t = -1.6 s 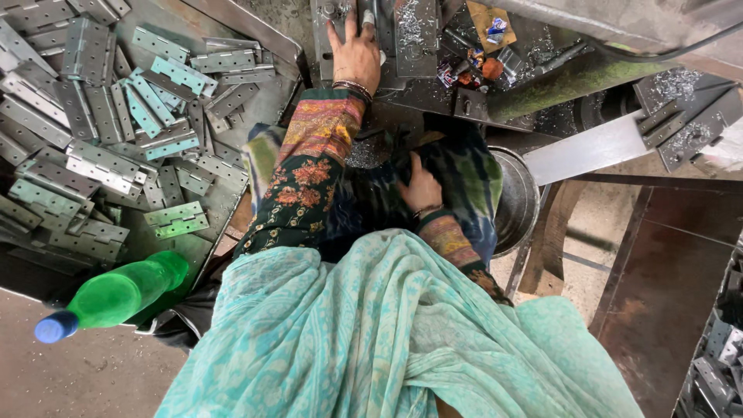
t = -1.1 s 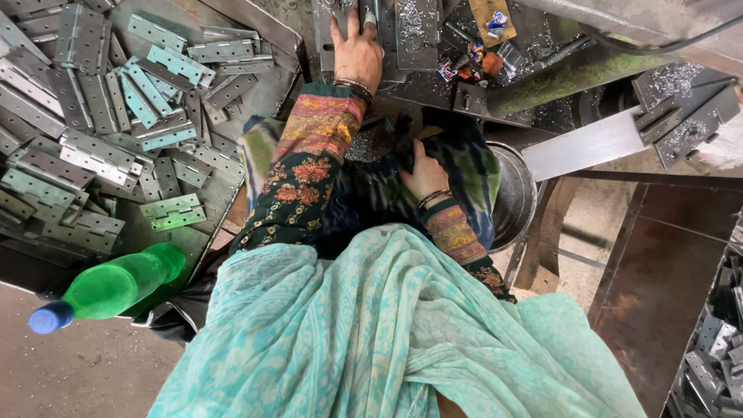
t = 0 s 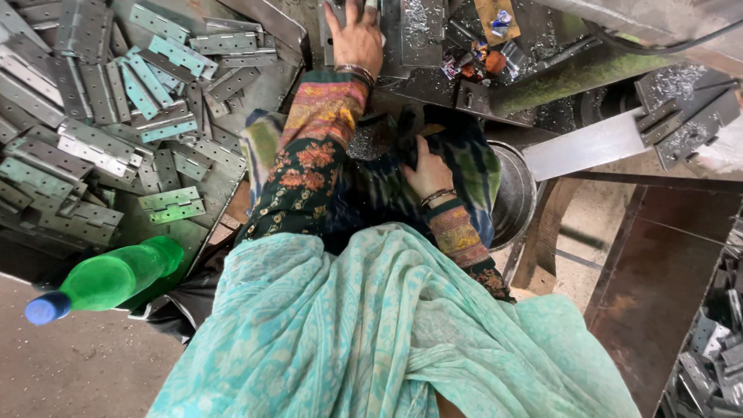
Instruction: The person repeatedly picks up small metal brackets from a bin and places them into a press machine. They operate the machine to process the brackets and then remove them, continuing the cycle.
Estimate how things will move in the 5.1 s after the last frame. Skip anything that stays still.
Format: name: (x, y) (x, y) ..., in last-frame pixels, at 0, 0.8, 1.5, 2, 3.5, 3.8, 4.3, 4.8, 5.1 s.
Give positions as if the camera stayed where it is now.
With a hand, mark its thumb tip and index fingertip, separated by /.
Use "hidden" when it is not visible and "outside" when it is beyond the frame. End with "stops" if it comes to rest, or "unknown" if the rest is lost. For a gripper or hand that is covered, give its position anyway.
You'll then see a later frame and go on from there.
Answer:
steel hinge: (384, 14) (378, 42) (375, 53) hidden hidden hidden hidden hidden hidden
steel hinge: hidden hidden hidden hidden (380, 43) (381, 26) (378, 13) (381, 20) (383, 13)
black machine lever: (406, 139) (402, 138) (402, 143) (404, 143) (404, 139) (403, 136) (401, 142) (396, 152) (403, 134)
left hand: (373, 38)/(372, 23) (370, 95)/(369, 86) (358, 76)/(364, 61) unknown

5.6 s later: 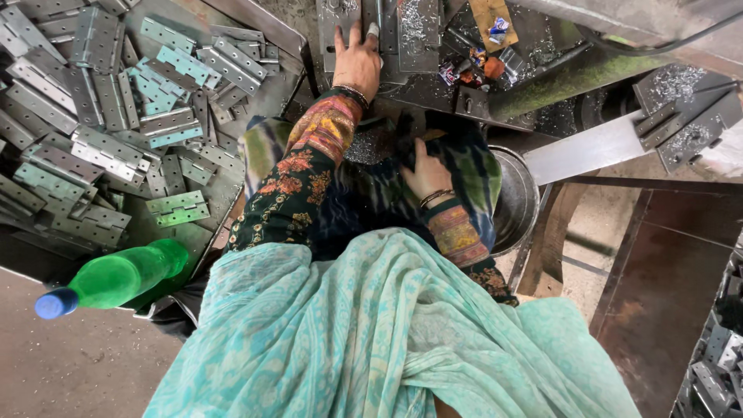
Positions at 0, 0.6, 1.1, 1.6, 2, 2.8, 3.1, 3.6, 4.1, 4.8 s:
steel hinge: (384, 26) (380, 18) (379, 16) (377, 11) outside (376, 54) (374, 58) (406, 75) (379, 53) (380, 40)
black machine lever: (406, 142) (404, 145) (403, 145) (398, 156) (400, 155) (402, 140) (400, 141) (405, 138) (403, 148) (401, 159)
left hand: (367, 66)/(369, 56) (362, 61)/(362, 54) (368, 41)/(366, 37) (364, 47)/(365, 37) (367, 24)/(367, 12) (367, 87)/(361, 77) (369, 90)/(364, 79) (382, 62)/(386, 54) (379, 83)/(370, 62) (369, 75)/(369, 56)
right hand: (403, 172)/(419, 140) (400, 176)/(416, 145) (401, 174)/(416, 142) (396, 177)/(412, 147) (395, 177)/(411, 146) (399, 171)/(416, 136) (398, 170)/(416, 137) (420, 97)/(434, 76) (395, 103)/(394, 69) (399, 183)/(415, 148)

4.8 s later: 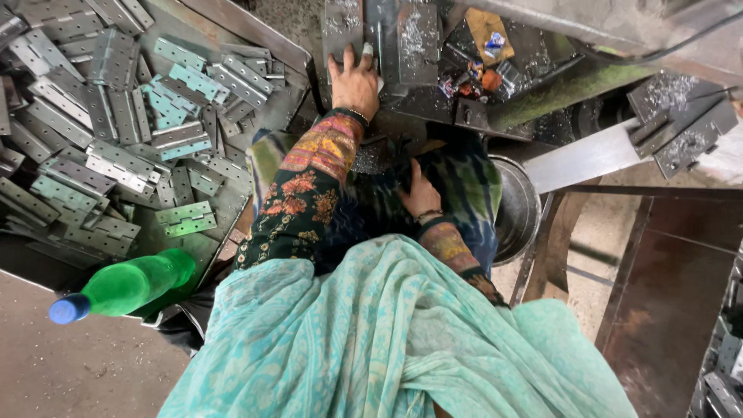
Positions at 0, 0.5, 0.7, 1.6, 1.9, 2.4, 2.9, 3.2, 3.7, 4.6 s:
steel hinge: (381, 52) (378, 35) (376, 30) (372, 13) (364, 28) (363, 70) hidden hidden hidden hidden
left hand: (371, 85)/(371, 68) (368, 69)/(369, 52) (362, 59)/(364, 43) (364, 40)/(364, 26) (358, 75)/(358, 67) (364, 101)/(363, 86) unknown

